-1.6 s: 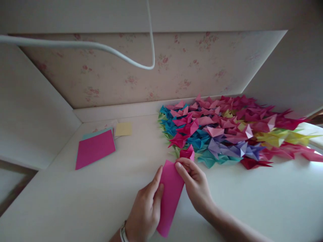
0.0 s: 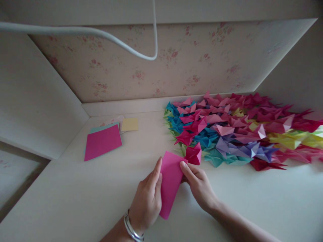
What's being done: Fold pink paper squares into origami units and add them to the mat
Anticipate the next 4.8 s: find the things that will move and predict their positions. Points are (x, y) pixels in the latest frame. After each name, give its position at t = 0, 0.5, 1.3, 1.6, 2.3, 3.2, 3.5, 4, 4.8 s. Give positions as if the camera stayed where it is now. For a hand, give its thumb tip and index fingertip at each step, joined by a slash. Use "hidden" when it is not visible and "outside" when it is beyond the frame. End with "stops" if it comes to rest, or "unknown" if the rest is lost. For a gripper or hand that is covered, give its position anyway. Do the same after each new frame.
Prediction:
pink origami paper: (171, 183) (168, 181) (164, 176) (165, 176) (171, 180) (168, 166) (171, 167) stops
left hand: (161, 176)/(163, 157) (157, 175)/(160, 157) (152, 171)/(151, 154) (154, 171)/(154, 154) (160, 175)/(160, 159) (163, 174)/(167, 183) (168, 178)/(169, 175) (170, 178)/(171, 186) (166, 173)/(163, 177)
right hand: (181, 162)/(178, 176) (173, 170)/(174, 185) (160, 207)/(161, 209) (163, 194)/(164, 218) (194, 154)/(186, 158) (178, 176)/(176, 180) (178, 174)/(179, 182) (180, 171)/(181, 178) (182, 168)/(181, 164)

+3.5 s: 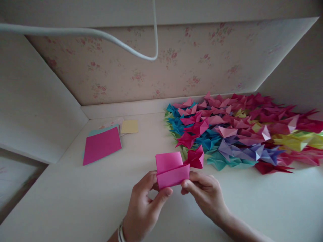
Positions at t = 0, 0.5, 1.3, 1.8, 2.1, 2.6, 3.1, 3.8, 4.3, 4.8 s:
left hand: (169, 184)/(170, 181) (171, 184)/(172, 192) (167, 178)/(164, 183) (166, 178)/(161, 171) (169, 178)/(169, 176) (169, 181)/(170, 180) (165, 179)/(165, 177) (168, 182)/(163, 196) (168, 181)/(163, 194) (167, 179)/(162, 178)
right hand: (180, 180)/(181, 188) (182, 176)/(183, 184) (184, 173)/(183, 168) (182, 174)/(181, 166) (180, 174)/(179, 166) (181, 179)/(178, 166) (183, 174)/(179, 176) (183, 171)/(185, 178) (183, 170)/(183, 167) (181, 172)/(182, 165)

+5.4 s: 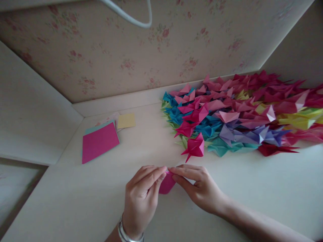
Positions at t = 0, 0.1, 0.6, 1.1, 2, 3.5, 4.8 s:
pink origami paper: (167, 182) (167, 184) (164, 178) (166, 181) (168, 185) (173, 193) (181, 201)
left hand: (162, 175)/(169, 170) (161, 173)/(166, 170) (157, 169)/(158, 168) (161, 172)/(160, 171) (159, 170)/(159, 169) (165, 173)/(167, 181) (164, 174)/(171, 167)
right hand: (174, 177)/(165, 174) (175, 173)/(168, 169) (174, 174)/(171, 164) (175, 174)/(172, 170) (178, 168)/(173, 171) (172, 170)/(176, 185) (174, 173)/(179, 192)

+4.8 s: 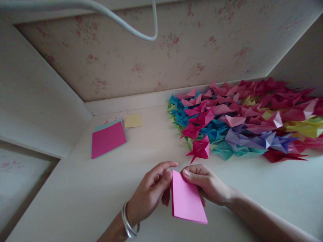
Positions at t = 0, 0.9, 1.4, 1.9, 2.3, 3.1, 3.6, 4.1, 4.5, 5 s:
pink origami paper: (187, 198) (189, 195) (165, 159) (172, 152) (171, 154) (170, 157) (171, 163) (172, 161) (162, 152) (175, 166)
left hand: (172, 171)/(178, 166) (173, 178)/(179, 173) (157, 160)/(150, 160) (173, 173)/(174, 166) (171, 170)/(173, 169) (170, 164)/(155, 148) (173, 170)/(175, 182) (171, 167)/(172, 174) (162, 159)/(162, 165) (163, 165)/(165, 156)
right hand: (181, 171)/(185, 190) (181, 167)/(182, 182) (179, 194)/(174, 173) (187, 170)/(183, 172) (187, 163)/(188, 168) (186, 163)/(190, 161) (185, 162)/(188, 159) (178, 170)/(182, 154) (183, 163)/(188, 151) (185, 170)/(186, 148)

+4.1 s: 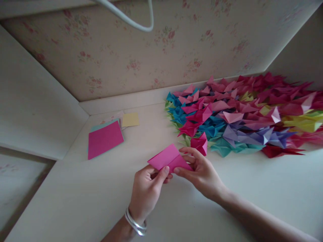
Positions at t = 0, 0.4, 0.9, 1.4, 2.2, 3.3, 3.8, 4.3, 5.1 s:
pink origami paper: (169, 159) (159, 151) (172, 165) (172, 158) (171, 153) (174, 158) (174, 157) (174, 160) (179, 164)
left hand: (169, 166)/(170, 173) (158, 158)/(159, 164) (159, 164)/(162, 155) (162, 162)/(165, 157) (167, 169)/(171, 166) (170, 169)/(172, 166) (170, 171)/(174, 166) (168, 164)/(164, 155) (173, 171)/(175, 177)
right hand: (175, 169)/(180, 153) (181, 161)/(185, 150) (182, 169)/(183, 147) (181, 174)/(175, 173) (184, 158)/(184, 167) (184, 160)/(184, 159) (184, 161)/(180, 155) (184, 164)/(178, 162) (175, 174)/(178, 155)

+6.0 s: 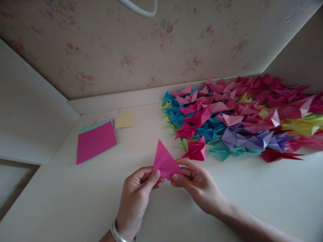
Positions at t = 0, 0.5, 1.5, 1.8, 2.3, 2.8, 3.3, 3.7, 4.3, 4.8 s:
pink origami paper: (165, 163) (156, 156) (179, 186) (178, 184) (182, 180) (188, 192) (178, 193) (174, 194) (181, 187) (174, 183)
left hand: (161, 170)/(161, 171) (148, 162)/(148, 161) (171, 180)/(172, 183) (167, 178)/(171, 181) (168, 177)/(174, 173) (177, 182)/(184, 176) (166, 177)/(170, 173) (165, 175)/(169, 182) (177, 199)/(177, 175) (160, 177)/(165, 171)
right hand: (173, 174)/(172, 166) (178, 173)/(173, 161) (187, 181)/(174, 170) (186, 175)/(176, 169) (177, 182)/(179, 158) (183, 183)/(181, 161) (178, 168)/(172, 168) (174, 175)/(174, 181) (180, 162)/(177, 164) (189, 182)/(178, 167)

